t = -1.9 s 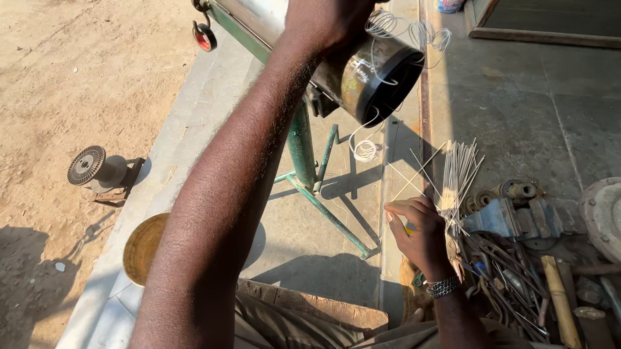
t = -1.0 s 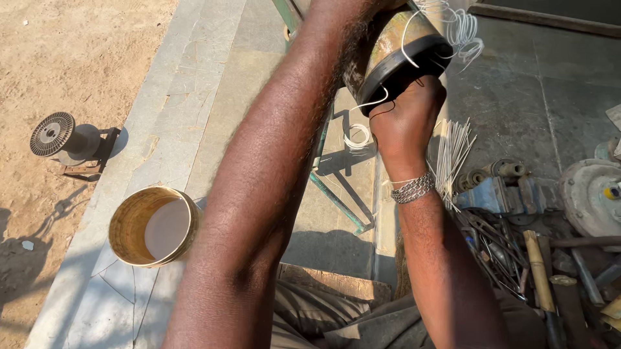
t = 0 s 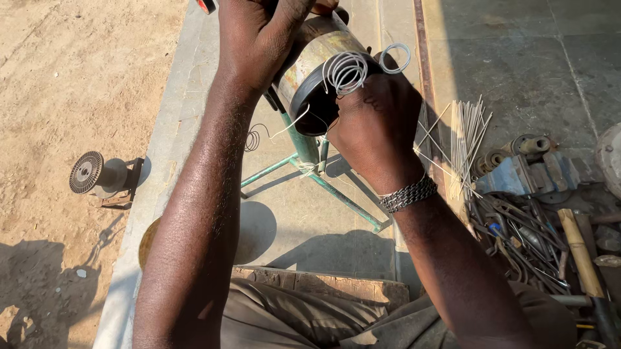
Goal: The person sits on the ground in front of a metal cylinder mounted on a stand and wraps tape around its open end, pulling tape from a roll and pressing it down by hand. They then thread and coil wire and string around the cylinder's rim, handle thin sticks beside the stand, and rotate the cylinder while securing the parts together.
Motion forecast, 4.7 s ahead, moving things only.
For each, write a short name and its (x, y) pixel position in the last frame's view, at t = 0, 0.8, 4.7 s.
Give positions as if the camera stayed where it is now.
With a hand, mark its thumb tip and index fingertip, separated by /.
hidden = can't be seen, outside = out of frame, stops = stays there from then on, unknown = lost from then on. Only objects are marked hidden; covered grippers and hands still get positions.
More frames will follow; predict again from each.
left hand: outside outside/(338, 16) unknown
right hand: (343, 104)/(348, 106) (402, 177)/(401, 163) (390, 184)/(382, 175)

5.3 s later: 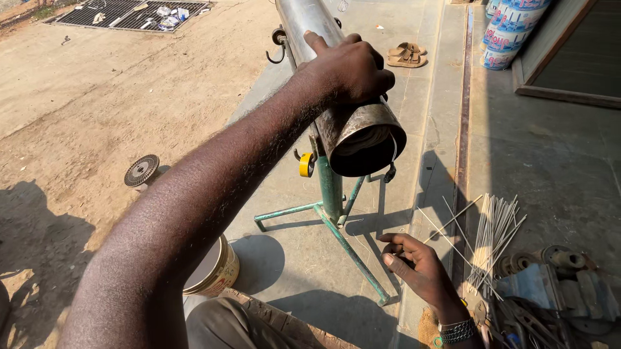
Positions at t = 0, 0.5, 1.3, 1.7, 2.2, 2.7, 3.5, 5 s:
steel cylinder (motor casing): (330, 63) (330, 57) (324, 53) (322, 54) (319, 51) (322, 64) (320, 58) (344, 71)
left hand: (383, 80)/(369, 77) (409, 72)/(400, 60) (394, 94)/(406, 92) (427, 84)/(409, 127) (403, 90)/(389, 123) (326, 167)/(321, 110) (308, 160)/(299, 98) (350, 172)/(328, 97)
right hand: (386, 257)/(380, 241) (386, 254)/(386, 232) (390, 243)/(388, 225) (427, 191)/(427, 178) (367, 163)/(360, 158) (321, 213)/(328, 182) (352, 191)/(338, 171) (394, 156)/(425, 112)

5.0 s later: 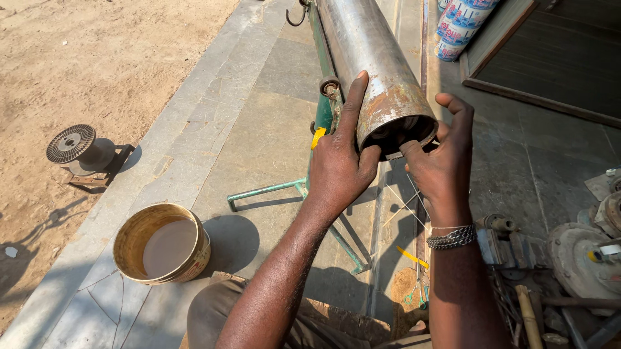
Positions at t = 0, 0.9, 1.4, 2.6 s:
steel cylinder (motor casing): (369, 48) (345, 55) (357, 48) (364, 45)
left hand: (368, 150)/(356, 75) (313, 153)/(289, 102) (348, 163)/(322, 102) (368, 156)/(388, 81)
right hand: (404, 137)/(439, 97) (340, 157)/(376, 117) (375, 158)/(400, 115) (392, 162)/(407, 141)

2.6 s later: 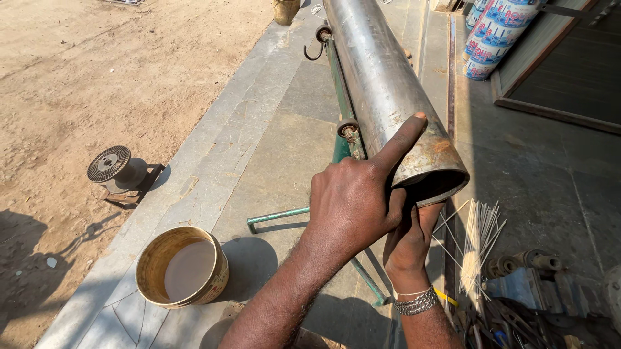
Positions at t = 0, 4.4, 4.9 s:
right hand: (415, 197)/(432, 173) (416, 331)/(416, 331) unknown

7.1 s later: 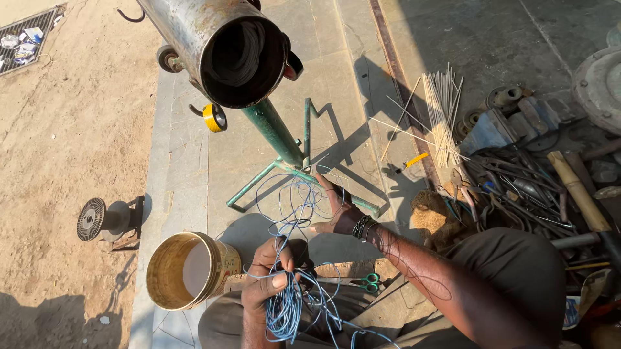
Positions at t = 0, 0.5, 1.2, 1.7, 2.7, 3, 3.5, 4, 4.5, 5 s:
tangled bundle of blue string: (285, 305) (126, 260) (261, 248) (353, 243) stops
length of blue string: (303, 208) (248, 167) (333, 159) (329, 186) (294, 174) (215, 226) (299, 177) (330, 173) (330, 183) (354, 194)
left hand: (280, 277)/(284, 266) (112, 240)/(121, 233) (263, 205)/(236, 209) (351, 218)/(350, 194) (168, 196)/(197, 184) (191, 179)/(219, 172) (187, 185)/(211, 183) (333, 232)/(296, 166) (278, 206)/(278, 205) (367, 206)/(343, 167)
right hand: (293, 225)/(303, 150) (336, 149)/(337, 149) (362, 154)/(360, 156) (355, 175)/(352, 176) (360, 157)/(361, 157) (344, 171)/(346, 156) (395, 135)/(393, 151) (355, 174)/(361, 176) (396, 158)/(393, 156) (359, 187)/(361, 182)

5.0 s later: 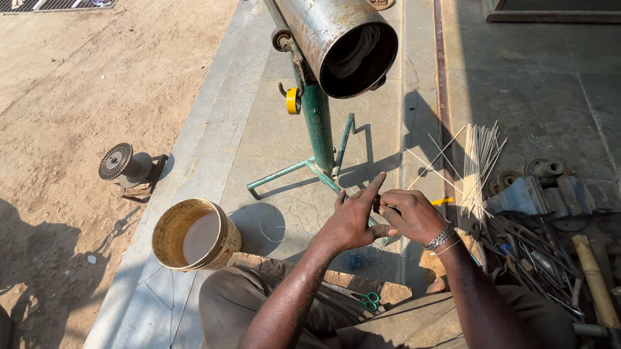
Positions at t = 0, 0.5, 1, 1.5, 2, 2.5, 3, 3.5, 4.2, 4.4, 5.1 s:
steel cylinder (motor casing): (330, 27) (330, 27) outside outside outside outside outside outside outside outside outside
length of blue string: (376, 213) (375, 198) (372, 89) (351, 80) (356, 77) (350, 81) (362, 87) (361, 91) (330, 146) (325, 151) (355, 117)
left hand: (387, 227)/(374, 184) (365, 199)/(358, 198) (347, 83)/(328, 17) (341, 88)/(335, 18) (351, 85)/(344, 16) (349, 87)/(344, 15) (356, 85)/(350, 12) (352, 87)/(346, 14) (326, 105)/(318, 24) (328, 98)/(315, 19) (328, 102)/(310, 39)
right hand: (383, 208)/(386, 204) (389, 200)/(386, 193) (402, 66)/(395, 58) (368, 94)/(349, 84) (366, 87)/(359, 79) (371, 81)/(370, 73) (373, 85)/(368, 79) (378, 89)/(389, 82) (329, 197)/(339, 198) (331, 203)/(342, 206) (396, 152)/(400, 146)

